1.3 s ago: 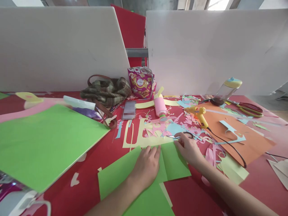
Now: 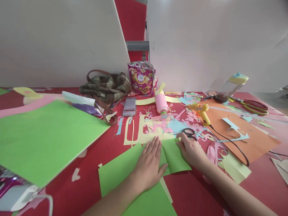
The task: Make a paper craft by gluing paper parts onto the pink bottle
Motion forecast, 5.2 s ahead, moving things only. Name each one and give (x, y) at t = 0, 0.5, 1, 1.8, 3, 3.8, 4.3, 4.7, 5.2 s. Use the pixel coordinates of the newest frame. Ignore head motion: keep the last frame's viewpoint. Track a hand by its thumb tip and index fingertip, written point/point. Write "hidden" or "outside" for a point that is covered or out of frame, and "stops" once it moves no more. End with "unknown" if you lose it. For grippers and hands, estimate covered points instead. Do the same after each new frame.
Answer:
small green paper piece: (175, 155) (176, 156) (178, 156) (180, 154) (170, 158) (172, 162) (169, 155) stops
left hand: (168, 164)/(163, 143) (168, 164)/(163, 142) (167, 163)/(163, 142) (163, 154)/(159, 136) (164, 152)/(160, 161) (170, 160)/(165, 168) (166, 154)/(165, 156) stops
right hand: (179, 142)/(177, 140) (181, 145)/(180, 141) (185, 156)/(184, 150) (195, 153)/(183, 146) (180, 158)/(171, 141) (173, 154)/(171, 144) (174, 150)/(171, 151) (174, 151)/(171, 152) (174, 151)/(172, 153)

